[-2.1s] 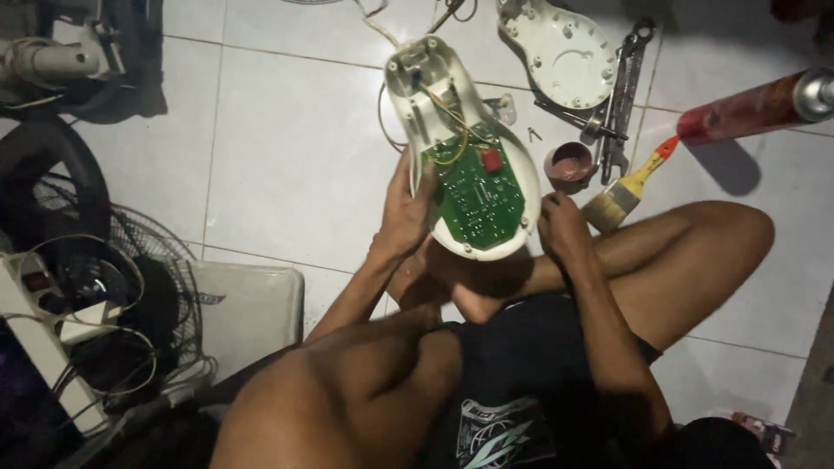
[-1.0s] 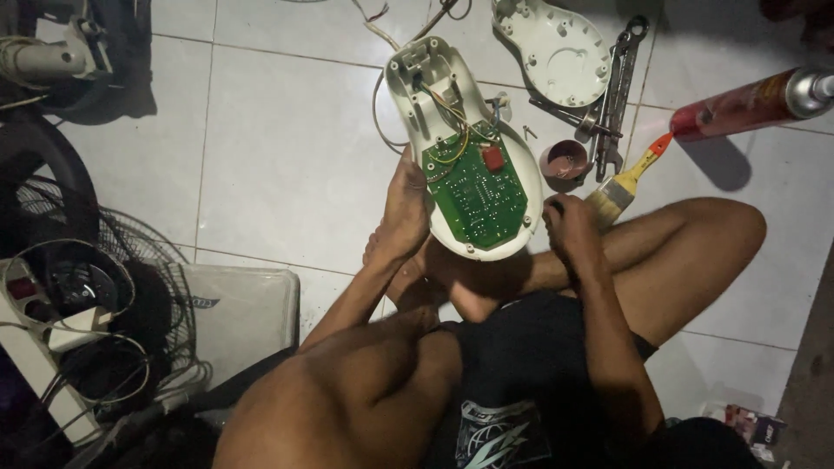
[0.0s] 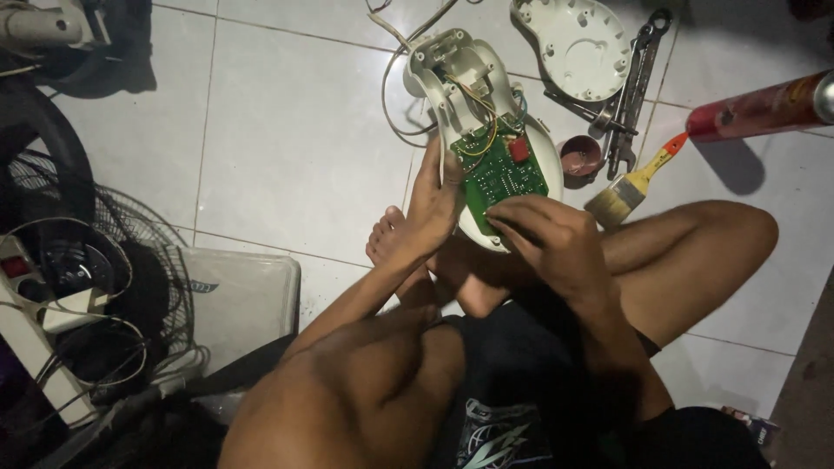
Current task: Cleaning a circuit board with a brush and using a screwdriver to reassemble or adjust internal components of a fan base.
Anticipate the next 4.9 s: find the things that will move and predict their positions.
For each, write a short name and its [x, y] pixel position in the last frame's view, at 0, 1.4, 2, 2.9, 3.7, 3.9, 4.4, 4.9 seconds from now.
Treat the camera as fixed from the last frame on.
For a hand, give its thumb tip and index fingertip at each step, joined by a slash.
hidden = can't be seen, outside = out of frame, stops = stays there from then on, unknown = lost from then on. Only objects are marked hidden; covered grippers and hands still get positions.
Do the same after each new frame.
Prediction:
left hand: [452, 158]/[452, 122] [482, 189]/[451, 132] [485, 185]/[454, 128] [479, 187]/[451, 130] [486, 185]/[452, 128] [486, 185]/[451, 128] [494, 184]/[462, 123] [493, 186]/[458, 124]

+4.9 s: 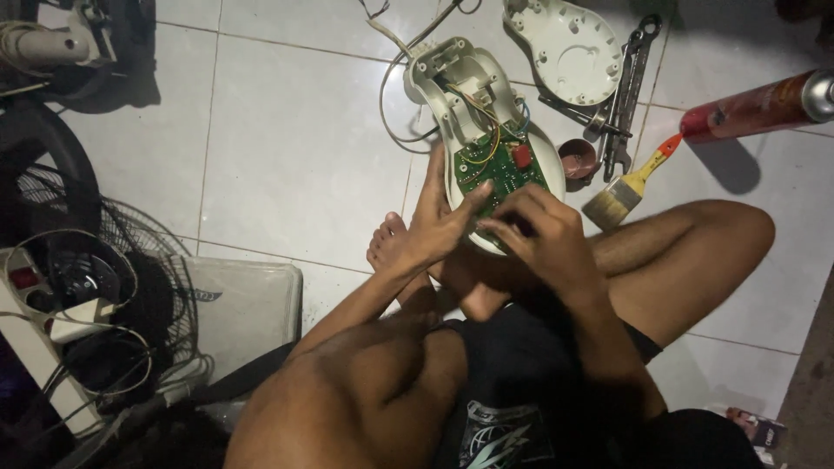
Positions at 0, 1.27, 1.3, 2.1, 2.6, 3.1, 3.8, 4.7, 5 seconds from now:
white fan base with green circuit board: [487, 150] [494, 159] stops
left hand: [492, 185]/[456, 125] [490, 198]/[462, 133] [490, 200]/[462, 133] [491, 209]/[469, 137] stops
right hand: [490, 224]/[497, 216] [542, 203]/[545, 205] [541, 203]/[545, 206] [541, 196]/[542, 191] [538, 196]/[535, 190] [528, 205]/[536, 182] [529, 208]/[542, 188] [538, 201]/[536, 196] [533, 200]/[541, 186]

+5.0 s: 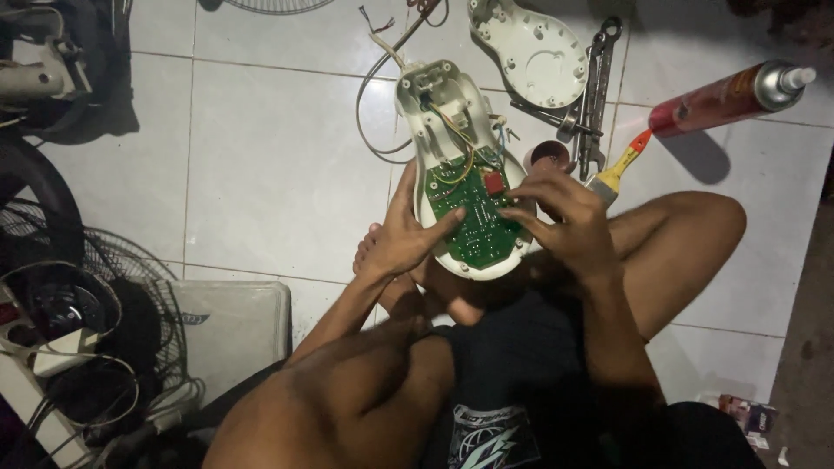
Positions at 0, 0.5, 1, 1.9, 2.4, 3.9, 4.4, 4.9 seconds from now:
white fan base with green circuit board: [461, 173] [434, 159] [438, 161] [446, 165] stops
screwdriver with stars-and-stripes handle: hidden hidden hidden [589, 169] [586, 175] [583, 181] [588, 187] [588, 188]
left hand: [465, 215]/[437, 147] [441, 199]/[403, 139] [443, 202]/[406, 139] [454, 203]/[416, 141] [454, 204]/[416, 142] stops
right hand: [503, 209]/[509, 195] [508, 218]/[510, 197] [511, 212]/[526, 182] [529, 186]/[567, 160] [529, 189]/[562, 166] [520, 190]/[534, 176] [518, 192]/[559, 169] [524, 192]/[564, 168]

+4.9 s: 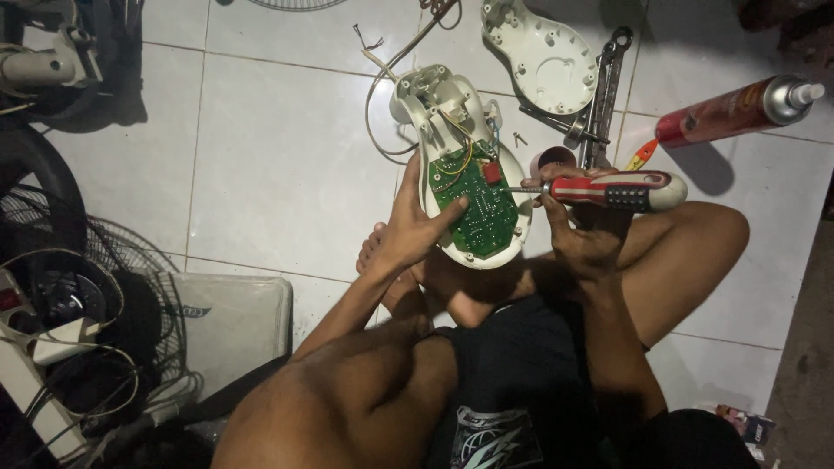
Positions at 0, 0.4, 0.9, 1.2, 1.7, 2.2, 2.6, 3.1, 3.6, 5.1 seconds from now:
screwdriver with stars-and-stripes handle: [601, 191] [601, 192] [574, 185] [589, 182] [579, 175] [576, 178] [575, 184] [576, 170] [574, 176] [569, 171]
right hand: [536, 194]/[577, 171] [537, 194]/[583, 171] [509, 195]/[536, 173] [518, 198]/[574, 154] [559, 192]/[658, 119] [592, 197]/[631, 157] [581, 201]/[611, 161] [621, 182]/[623, 103] [585, 193]/[624, 143] [601, 186]/[620, 124]

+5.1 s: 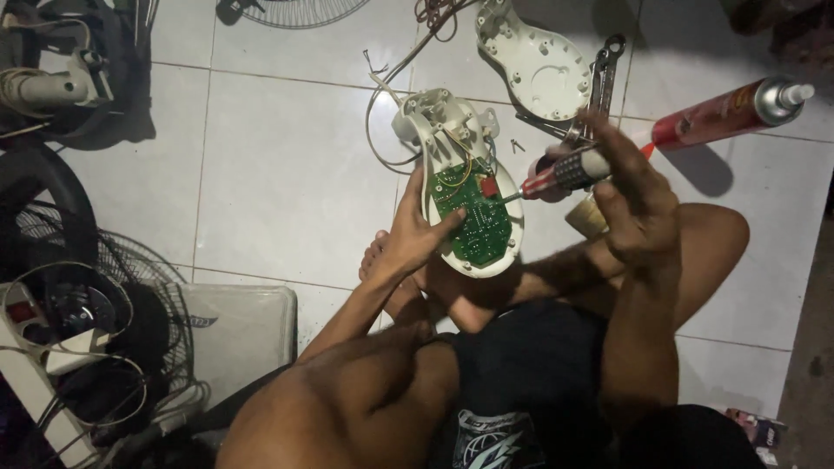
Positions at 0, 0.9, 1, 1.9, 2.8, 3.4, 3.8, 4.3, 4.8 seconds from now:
screwdriver with stars-and-stripes handle: [560, 176] [561, 191] [558, 178] [565, 189] [558, 204] [577, 233] [566, 224] [561, 216] [561, 214]
left hand: [461, 217]/[434, 156] [467, 220]/[443, 157] [469, 224]/[445, 160] [465, 221]/[440, 163] [468, 219]/[441, 163] [456, 218]/[428, 159] [453, 228]/[430, 159] [463, 235]/[436, 153] [463, 235]/[433, 153]
right hand: [593, 190]/[606, 129] [564, 209]/[586, 152] [598, 191]/[591, 123] [560, 206]/[598, 167] [532, 223]/[580, 154] [507, 232]/[503, 226] [492, 224]/[489, 225] [489, 228]/[491, 225] [492, 231]/[489, 225]

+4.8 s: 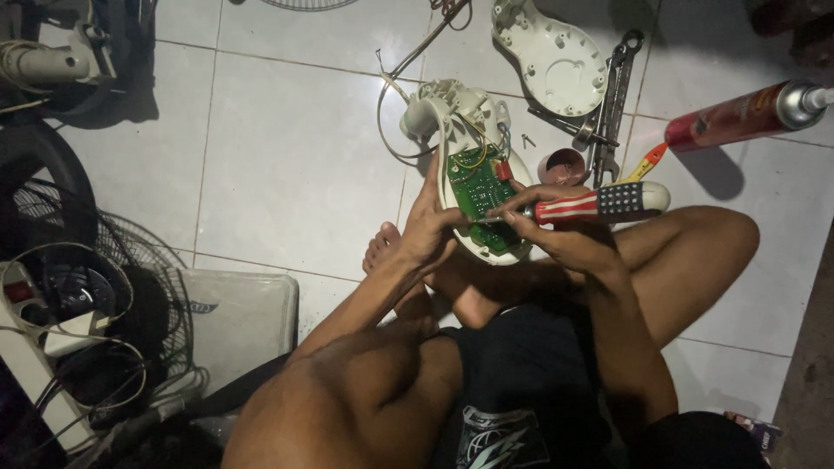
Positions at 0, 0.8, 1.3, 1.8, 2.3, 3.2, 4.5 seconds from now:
screwdriver with stars-and-stripes handle: [576, 207] [560, 199] [560, 191] [551, 177] [560, 176] [556, 175] [554, 199]
right hand: [504, 223]/[501, 217] [486, 228]/[499, 183] [563, 204]/[542, 147] [556, 207]/[609, 140] [612, 172]/[623, 111] [607, 195]/[605, 110] [576, 208]/[594, 161]

